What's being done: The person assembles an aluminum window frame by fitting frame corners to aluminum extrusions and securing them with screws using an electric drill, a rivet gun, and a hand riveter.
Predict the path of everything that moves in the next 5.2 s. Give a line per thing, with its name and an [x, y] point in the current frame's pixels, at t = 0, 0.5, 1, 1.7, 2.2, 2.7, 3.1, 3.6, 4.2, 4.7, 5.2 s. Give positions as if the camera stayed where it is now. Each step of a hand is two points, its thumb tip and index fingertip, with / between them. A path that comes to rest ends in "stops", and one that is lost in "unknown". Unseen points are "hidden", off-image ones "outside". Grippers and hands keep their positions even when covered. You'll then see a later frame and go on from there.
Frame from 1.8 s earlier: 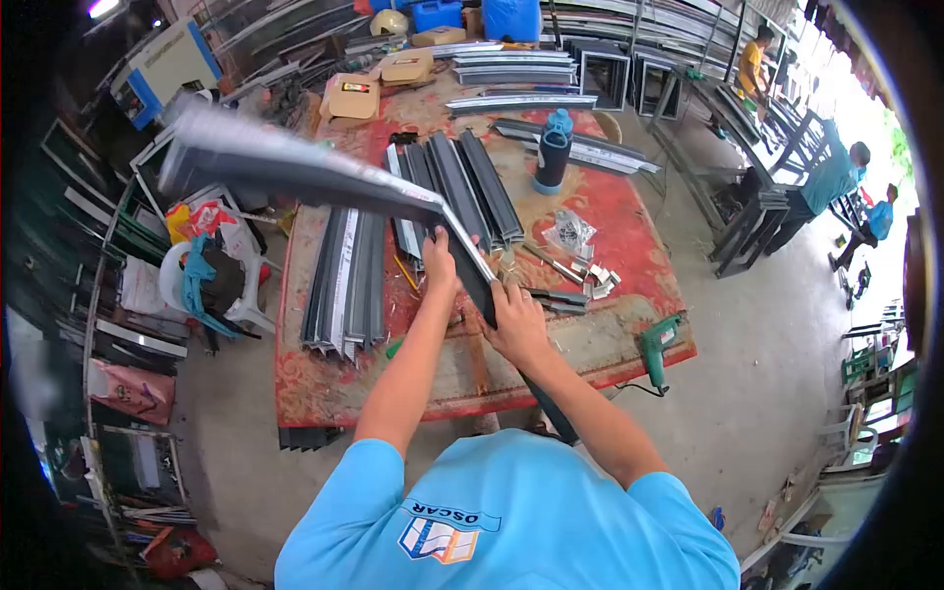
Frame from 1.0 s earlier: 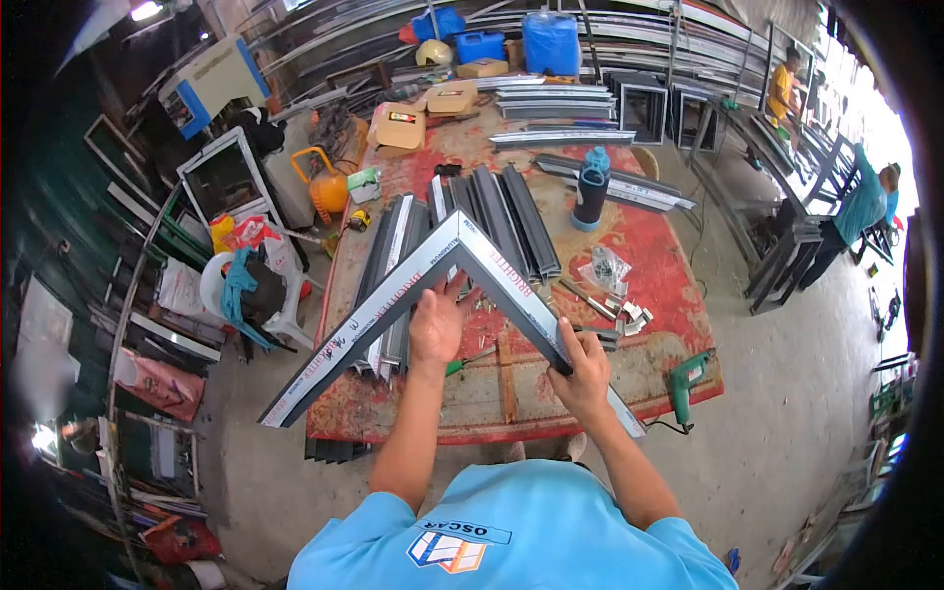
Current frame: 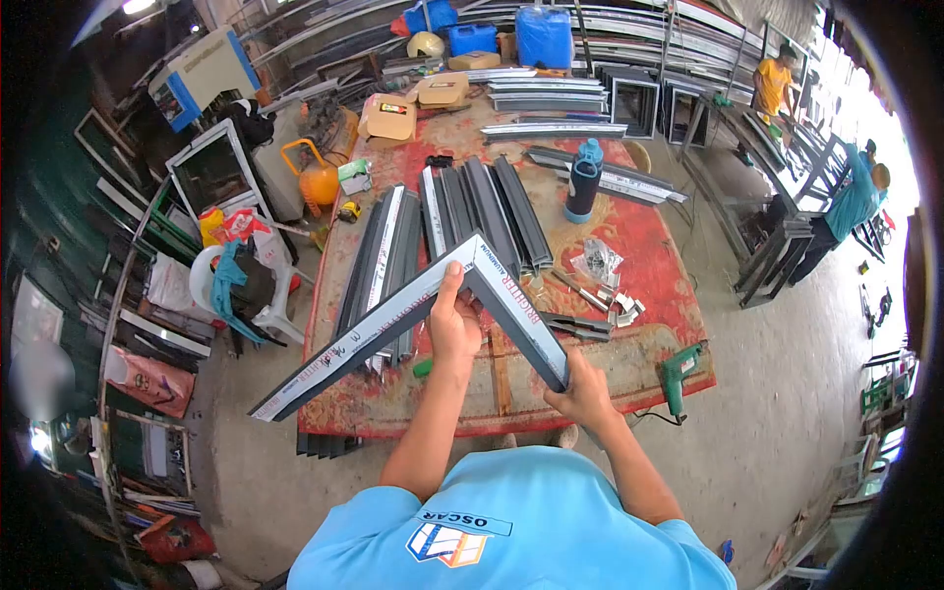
L-shaped aluminum frame section: [494, 280] [544, 241] [574, 263] [587, 346] [609, 340] [624, 338] [634, 329] [641, 329] [638, 328] [639, 329] [623, 332]
left hand: [453, 268]/[459, 259] [527, 206]/[531, 212] [591, 300]/[580, 280] [500, 394]/[493, 353] [480, 385]/[482, 359] [488, 373]/[481, 338] [495, 368]/[488, 331] [503, 373]/[493, 340] [513, 361]/[498, 345] [504, 365]/[503, 358] [501, 366]/[500, 358]
right hand: [547, 391]/[559, 351] [510, 365]/[548, 326] [596, 293]/[627, 265] [640, 300]/[654, 292] [681, 290]/[691, 285] [707, 296]/[717, 287] [709, 294]/[718, 287] [707, 306]/[717, 296] [703, 303]/[705, 301] [698, 318]/[704, 314] [664, 358]/[677, 352]

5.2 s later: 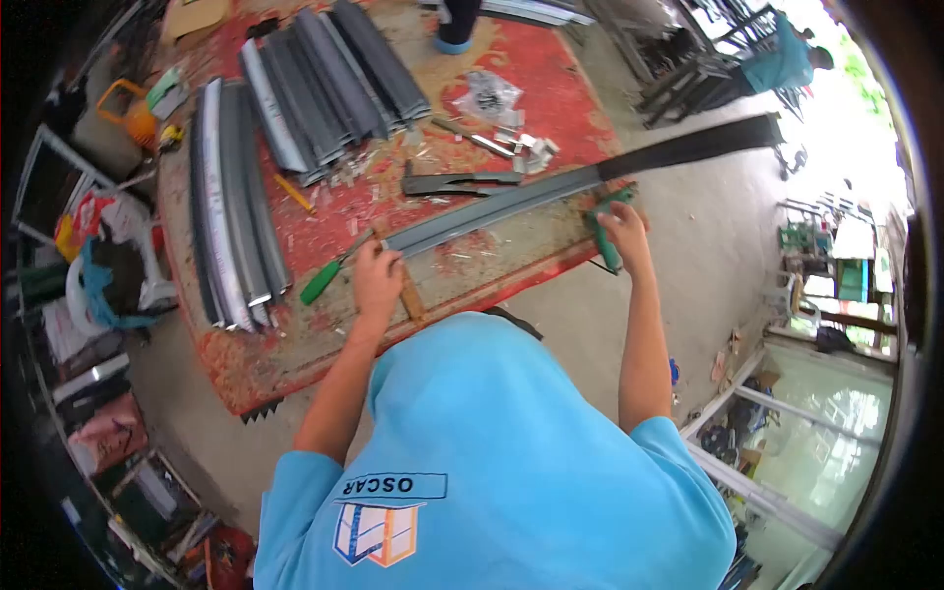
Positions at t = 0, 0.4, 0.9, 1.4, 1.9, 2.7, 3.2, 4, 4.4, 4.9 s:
L-shaped aluminum frame section: [546, 192] [524, 195] [539, 183] [551, 178] [549, 180] [548, 184] [546, 178] [555, 175] stops
dark gray aluminum extrusion: hidden hidden hidden hidden hidden hidden hidden [315, 84] [322, 138] [340, 158]
left hand: [400, 264]/[396, 254] [404, 273]/[396, 250] [392, 264]/[393, 247] [390, 265]/[393, 252] [384, 272]/[380, 254] [417, 299]/[391, 283] [342, 239]/[329, 235] [328, 130]/[327, 130] [318, 214]/[327, 203] [340, 259]/[340, 238]
right hand: [599, 216]/[611, 205] [527, 242]/[536, 216] [491, 228]/[490, 198] [498, 223]/[476, 193] [494, 226]/[473, 196] [493, 227]/[467, 196] [494, 226]/[468, 196] [495, 229]/[471, 195] [486, 233]/[469, 193] [476, 235]/[467, 195]

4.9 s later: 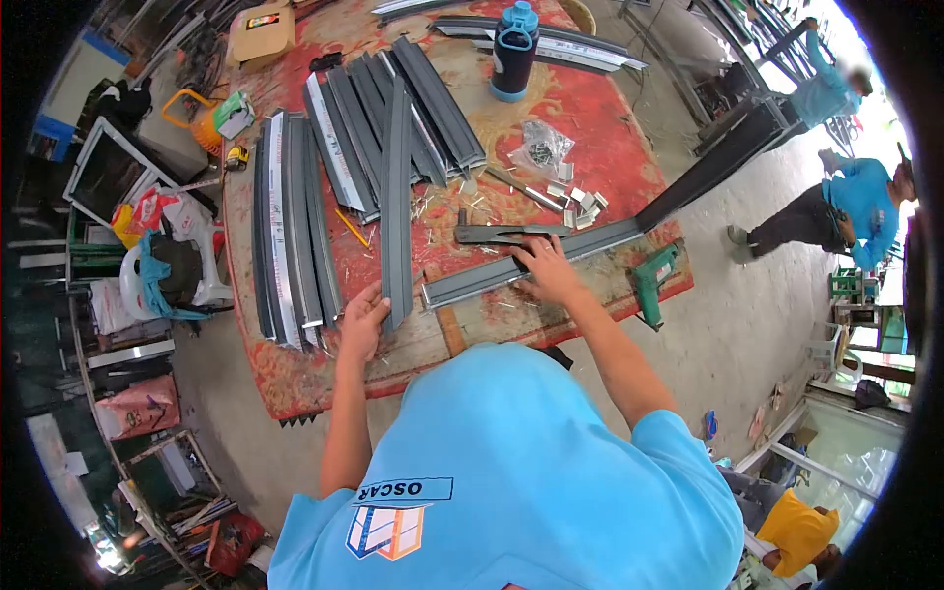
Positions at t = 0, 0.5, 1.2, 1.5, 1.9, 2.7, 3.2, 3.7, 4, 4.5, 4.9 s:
dark gray aluminum extrusion: [395, 206] [400, 214] [398, 207] [317, 166] [246, 249] [259, 275] [279, 278] [296, 280] [295, 282] [250, 286] [299, 286]
flat file with metal handle: [525, 190] [525, 190] [525, 190] [514, 185] [513, 244] [436, 339] [431, 343] [423, 344] [433, 322] [457, 330] [454, 339]
left hand: [389, 300]/[392, 280] [393, 303]/[396, 282] [395, 311]/[398, 288] [354, 255]/[353, 228] [242, 257]/[253, 215] [204, 265]/[241, 244] [231, 263]/[265, 240] [246, 265]/[277, 241] [249, 269]/[279, 245] [202, 278]/[228, 252] [251, 276]/[281, 253]
right hand: [520, 287]/[514, 248] [520, 279]/[516, 244] [521, 218]/[528, 202] [525, 200]/[532, 187] [510, 257]/[507, 240] [472, 362]/[449, 334] [448, 362]/[435, 326] [432, 358]/[421, 329] [441, 340]/[437, 318] [487, 351]/[482, 332] [474, 357]/[466, 337]

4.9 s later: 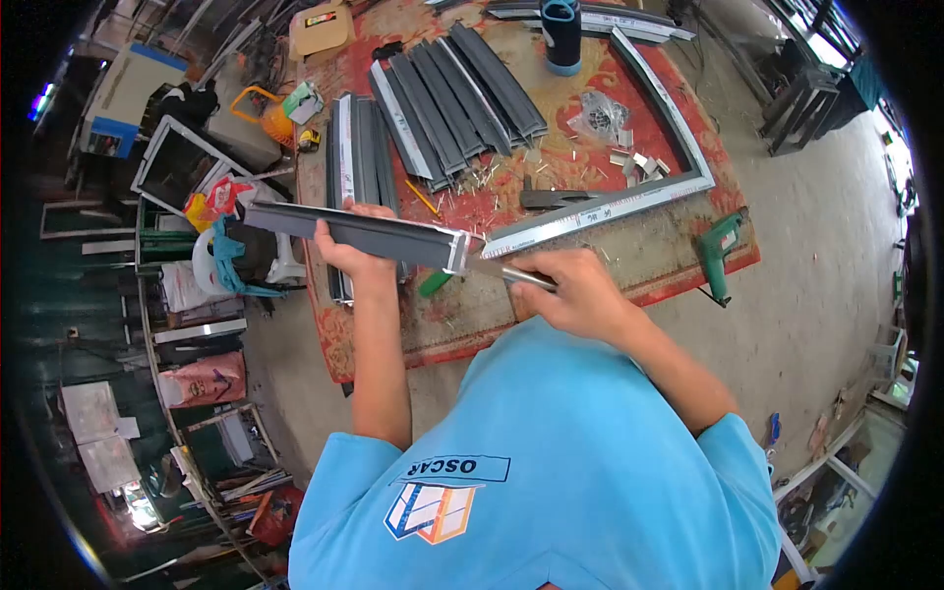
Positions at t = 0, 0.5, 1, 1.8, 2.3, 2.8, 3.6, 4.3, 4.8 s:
dark gray aluminum extrusion: [363, 235] [361, 234] [318, 239] [311, 242] [305, 248] [453, 294] [346, 197] [336, 198] [356, 196]
flat file with metal handle: [504, 271] [515, 264] [540, 225] [485, 265] [488, 290] [510, 265] [439, 208] [488, 259] [476, 264]
left hand: [318, 224]/[346, 203] [323, 221]/[350, 201] [289, 237]/[304, 217] [287, 244]/[293, 228] [272, 233]/[296, 211] [428, 316]/[422, 295] [362, 209]/[394, 175] [297, 184]/[318, 173] [322, 178]/[344, 169]
right hand: [523, 289]/[517, 271] [536, 283]/[533, 263] [575, 253]/[573, 234] [524, 290]/[519, 268] [509, 306]/[501, 278] [530, 291]/[516, 263] [467, 245]/[460, 198] [537, 294]/[516, 252] [505, 284]/[486, 246]

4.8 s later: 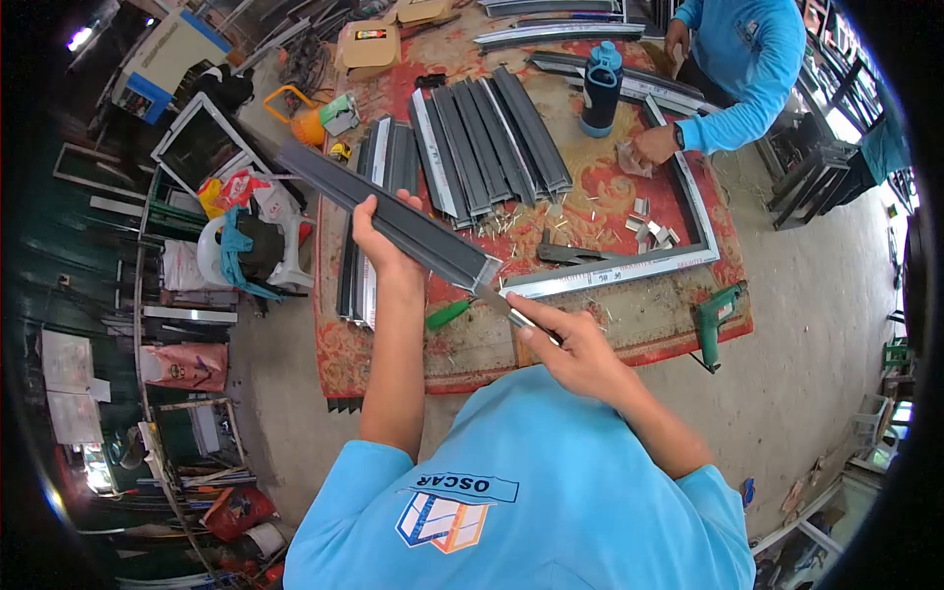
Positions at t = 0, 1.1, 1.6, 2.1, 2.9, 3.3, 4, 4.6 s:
L-shaped aluminum frame section: [668, 260] [668, 260] [668, 260] [668, 260] [668, 260] [668, 260] [684, 257] [672, 281]
dark gray aluminum extrusion: [395, 223] [412, 236] [407, 234] [389, 240] [400, 245] [325, 273] [353, 307] [368, 285]
flat file with metal handle: [509, 310] [517, 287] [519, 288] [523, 316] [530, 302] [591, 291] [617, 201] [617, 201]
left hand: [366, 198]/[387, 194] [391, 216]/[414, 209] [386, 214]/[408, 208] [362, 223]/[381, 212] [380, 228]/[398, 219] [351, 277]/[355, 266] [430, 348]/[407, 333] [443, 335]/[419, 317]
right hand: [532, 332]/[519, 295] [531, 303]/[522, 288] [534, 313]/[525, 294] [540, 334]/[532, 310] [553, 322]/[544, 299] [610, 315]/[601, 309] [594, 270]/[590, 247] [606, 322]/[599, 287]

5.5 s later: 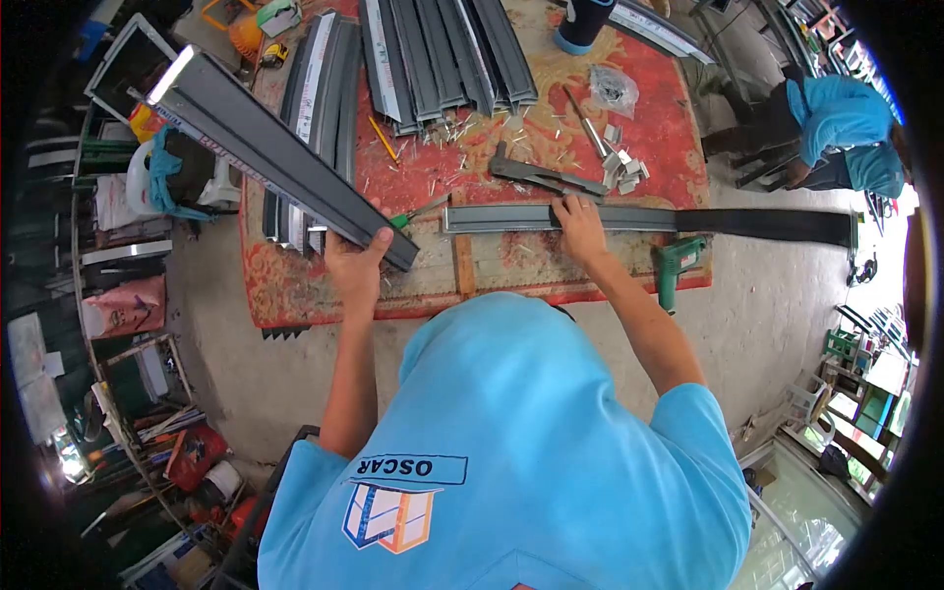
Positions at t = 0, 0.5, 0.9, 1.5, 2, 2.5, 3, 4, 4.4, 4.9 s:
L-shaped aluminum frame section: [627, 218] [632, 220] [632, 221] [635, 220] [640, 222] [639, 220] [637, 217] [624, 206] [619, 207] [592, 214]
dark gray aluminum extrusion: [288, 165] [312, 132] [331, 133] [339, 157] [357, 209] [342, 169] [318, 227] [329, 292] [311, 300] [488, 238]
left hand: [393, 229]/[362, 204] [408, 183]/[375, 165] [418, 187]/[398, 176] [445, 218]/[427, 200] [456, 239]/[452, 213] [456, 238]/[452, 217] [452, 232]/[452, 211] [454, 239]/[451, 208] stops
right hand: [567, 231]/[555, 201] [567, 237]/[552, 200] [566, 237]/[551, 202] [569, 234]/[552, 202] [567, 236]/[553, 202] [566, 237]/[554, 204] [564, 238]/[554, 202] [661, 278]/[669, 265] [593, 260]/[602, 235] [465, 244]/[451, 199]

